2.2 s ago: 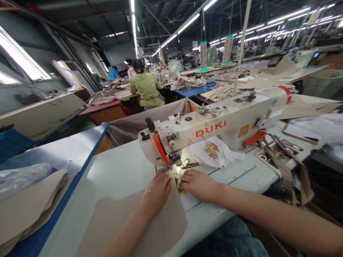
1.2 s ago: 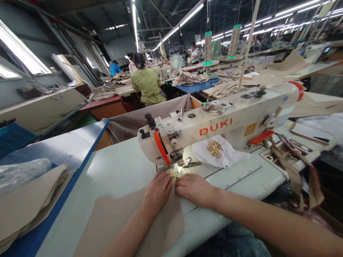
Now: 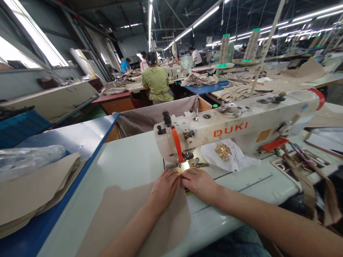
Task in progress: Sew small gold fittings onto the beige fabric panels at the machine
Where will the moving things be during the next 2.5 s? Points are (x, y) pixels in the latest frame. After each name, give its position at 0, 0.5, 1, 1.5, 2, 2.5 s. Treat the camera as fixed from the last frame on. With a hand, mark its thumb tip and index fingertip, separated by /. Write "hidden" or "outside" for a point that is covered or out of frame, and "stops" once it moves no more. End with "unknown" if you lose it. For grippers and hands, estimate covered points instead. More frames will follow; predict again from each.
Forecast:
beige fabric panel: (139, 220) (142, 211) (143, 208) (144, 210) (141, 215) (142, 207)
left hand: (180, 177)/(183, 178) (180, 172)/(183, 173) (179, 170)/(181, 171) (179, 169)/(181, 171) (177, 177)/(180, 172) (176, 177)/(181, 171)
right hand: (183, 187)/(183, 185) (184, 180)/(183, 179) (183, 178)/(182, 177) (183, 178)/(183, 177) (183, 186)/(183, 185) (182, 184)/(182, 183)

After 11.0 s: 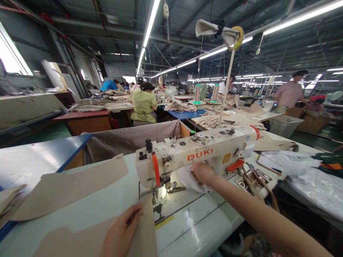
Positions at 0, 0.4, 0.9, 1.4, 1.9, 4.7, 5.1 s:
beige fabric panel: (102, 236) (102, 237) (102, 238) outside outside hidden outside
small gold ring fitting: hidden hidden hidden (189, 197) (171, 204) hidden (145, 224)
left hand: (139, 212)/(143, 210) (139, 211)/(143, 210) (139, 212)/(143, 211) (140, 214)/(145, 212) (144, 217)/(150, 215) unknown
right hand: (192, 174)/(193, 171) (204, 184)/(201, 186) unknown

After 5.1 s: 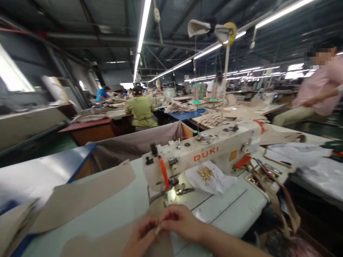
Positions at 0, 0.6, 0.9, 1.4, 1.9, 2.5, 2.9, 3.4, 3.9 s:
beige fabric panel: (115, 244) (115, 244) (115, 244) (115, 244) (115, 244) outside outside outside outside
small gold ring fitting: (158, 229) (159, 227) (159, 226) (160, 229) (161, 229) (160, 222) (157, 222) hidden hidden
small beige fabric tab: (159, 226) (160, 224) (162, 222) (162, 225) (163, 226) (165, 217) (161, 218) (163, 214) hidden
left hand: (162, 230)/(158, 240) (155, 234)/(157, 235) (159, 230)/(157, 233) (160, 229)/(157, 232) (161, 230)/(158, 232) (147, 239)/(150, 220) (153, 232)/(158, 221) (159, 221)/(164, 227) (159, 221)/(163, 226)
right hand: (160, 230)/(161, 228) (160, 228)/(164, 230) (163, 225)/(167, 228) (161, 229)/(166, 223) (165, 227)/(165, 231) (166, 220)/(166, 221) (164, 220)/(163, 223) (167, 217)/(166, 224) (179, 243)/(177, 242)

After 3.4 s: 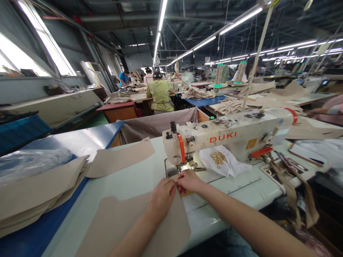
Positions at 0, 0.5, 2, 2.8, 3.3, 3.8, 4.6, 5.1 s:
beige fabric panel: (135, 223) (135, 223) (137, 220) (137, 220) (146, 206) (146, 201) (145, 207) (144, 208)
left hand: (173, 185)/(177, 191) (173, 186)/(176, 190) (175, 184)/(178, 188) (177, 182)/(179, 186) (179, 173)/(182, 176) (177, 171)/(181, 173) (178, 172)/(181, 174) (176, 180)/(182, 175)
right hand: (179, 185)/(178, 189) (188, 204)/(187, 204) (180, 201)/(180, 203) (181, 194)/(180, 192) (185, 185)/(182, 182) (183, 181)/(181, 180) (184, 182)/(181, 181) (182, 186)/(182, 186)

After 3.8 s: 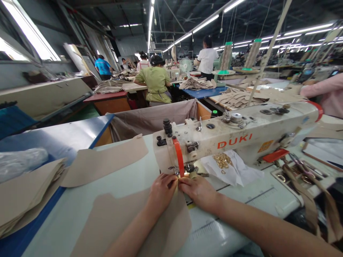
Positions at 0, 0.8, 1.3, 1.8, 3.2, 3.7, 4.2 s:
beige fabric panel: (134, 223) (132, 231) (132, 232) (132, 227) outside (52, 155) (106, 159)
left hand: (175, 178)/(178, 181) (175, 180)/(179, 181) (173, 189)/(180, 182) (173, 187)/(179, 179) (162, 233)/(166, 206) (27, 208)/(47, 183) (121, 173)/(115, 166)
right hand: (181, 190)/(179, 189) (182, 192)/(179, 189) (181, 197)/(180, 196) (181, 195)/(179, 193) (173, 226)/(171, 224) (176, 221)/(168, 213) (176, 215)/(169, 211)

